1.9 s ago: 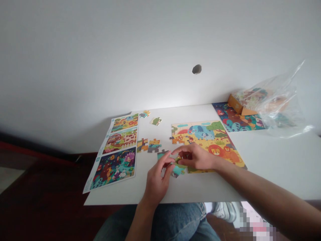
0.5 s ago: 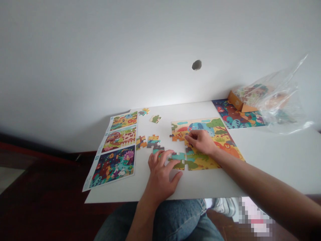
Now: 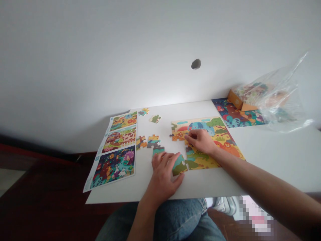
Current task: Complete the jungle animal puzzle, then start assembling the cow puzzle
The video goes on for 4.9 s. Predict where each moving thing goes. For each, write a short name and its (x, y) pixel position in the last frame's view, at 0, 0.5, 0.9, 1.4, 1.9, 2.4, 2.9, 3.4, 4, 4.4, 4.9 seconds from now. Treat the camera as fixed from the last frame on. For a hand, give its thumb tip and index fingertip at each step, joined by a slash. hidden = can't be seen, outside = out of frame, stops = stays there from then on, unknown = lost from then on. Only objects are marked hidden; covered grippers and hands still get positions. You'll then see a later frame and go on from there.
teal corner puzzle piece with red leaves: (158, 151) (158, 151) (158, 151) (158, 151) (160, 152) (162, 157) (164, 160) (167, 163) stops
left hand: (180, 173)/(180, 154) (182, 171)/(183, 154) (183, 169)/(186, 162) (184, 169)/(189, 169) (169, 160)/(172, 154) (163, 162)/(165, 154) (165, 164)/(166, 152) (170, 166)/(171, 159) (171, 168)/(172, 161) stops

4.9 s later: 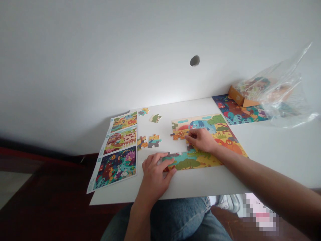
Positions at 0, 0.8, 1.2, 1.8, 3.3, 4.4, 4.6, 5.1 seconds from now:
yellow, blue and grey hippo puzzle piece: (154, 141) (160, 141) (159, 144) (159, 148) (158, 147) (154, 151) (157, 149) (163, 149)
left hand: (172, 168)/(174, 162) (166, 159)/(161, 147) (166, 158)/(161, 149) (158, 155)/(151, 147) (158, 156)/(160, 152) (155, 154)/(154, 143) (156, 152)/(156, 145) (162, 156)/(163, 153)

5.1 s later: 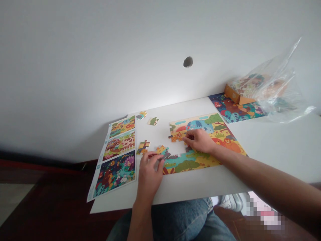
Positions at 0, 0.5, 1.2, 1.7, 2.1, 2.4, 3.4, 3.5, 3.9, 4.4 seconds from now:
yellow, blue and grey hippo puzzle piece: (162, 152) (165, 147) (167, 148) (166, 147) (167, 147) (169, 147) (167, 150) stops
orange tree trunk puzzle piece: (143, 147) (143, 147) (143, 147) (143, 147) (143, 147) (143, 147) (143, 147) (143, 147) (142, 145) (150, 145)
left hand: (161, 158)/(162, 156) (161, 157)/(166, 152) (164, 157)/(168, 149) (163, 155)/(169, 141) (162, 149)/(167, 138) (165, 150)/(173, 141) (163, 150)/(171, 148) (165, 151)/(171, 152) (152, 147)/(153, 142) (147, 131)/(146, 127)

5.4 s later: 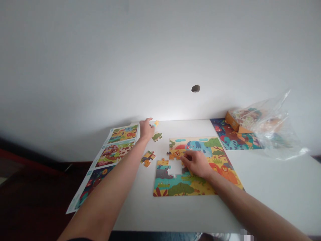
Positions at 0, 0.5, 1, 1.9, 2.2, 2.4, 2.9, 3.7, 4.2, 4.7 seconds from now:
yellow and light blue puzzle piece: (155, 125) (173, 149) (171, 160) (173, 167) (173, 168) stops
left hand: (153, 127)/(152, 120) (173, 147)/(173, 142) (174, 150)/(171, 158) (171, 152)/(172, 154) (170, 155)/(170, 157) (170, 156)/(167, 159) (170, 153)/(164, 162) (172, 155)/(172, 160) (172, 156)/(175, 158) (174, 157)/(178, 157)
right hand: (183, 157)/(188, 164) (183, 155)/(184, 152) (180, 155)/(180, 156) (180, 156)/(180, 158) (181, 158)/(179, 158) (182, 158)/(179, 159) (181, 160)/(179, 161) (187, 156)/(180, 157) (189, 157)/(183, 160) (189, 157)/(182, 160)

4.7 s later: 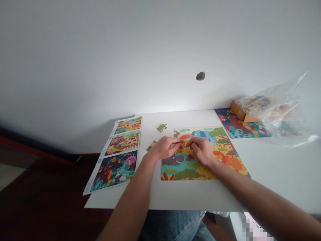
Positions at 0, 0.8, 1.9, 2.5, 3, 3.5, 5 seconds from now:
orange tree trunk puzzle piece: (151, 146) (151, 146) (157, 149) (163, 143) (168, 145) (170, 146) (171, 146)
left hand: (179, 145)/(183, 145) (179, 147)/(175, 155) (161, 143)/(159, 139) (163, 137)/(162, 138) (171, 143)/(168, 138) (170, 137)/(168, 135) (167, 137)/(168, 136)
right hand: (194, 145)/(187, 148) (189, 153)/(183, 158) (189, 154)/(183, 158) (190, 157)/(185, 162) (189, 156)/(185, 162) (189, 153)/(190, 159) (189, 154)/(189, 159)

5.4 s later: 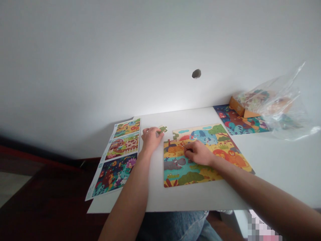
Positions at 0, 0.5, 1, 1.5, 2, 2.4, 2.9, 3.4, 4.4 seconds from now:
green treetop corner puzzle piece: (162, 131) (168, 136) (169, 136) (169, 135) (170, 134) (170, 134) hidden hidden hidden
left hand: (162, 134)/(160, 131) (167, 138)/(169, 135) (166, 139)/(171, 137) (166, 139)/(169, 136) (164, 138)/(168, 132) (166, 138)/(171, 133) (181, 142)/(173, 132) (189, 140)/(187, 129) (181, 145)/(177, 134)
right hand: (189, 153)/(189, 158) (189, 153)/(189, 158) (189, 153)/(188, 158) (188, 152)/(188, 157) (198, 142)/(192, 141) (202, 147)/(199, 135) (199, 146)/(197, 133) (193, 143)/(191, 131) unknown

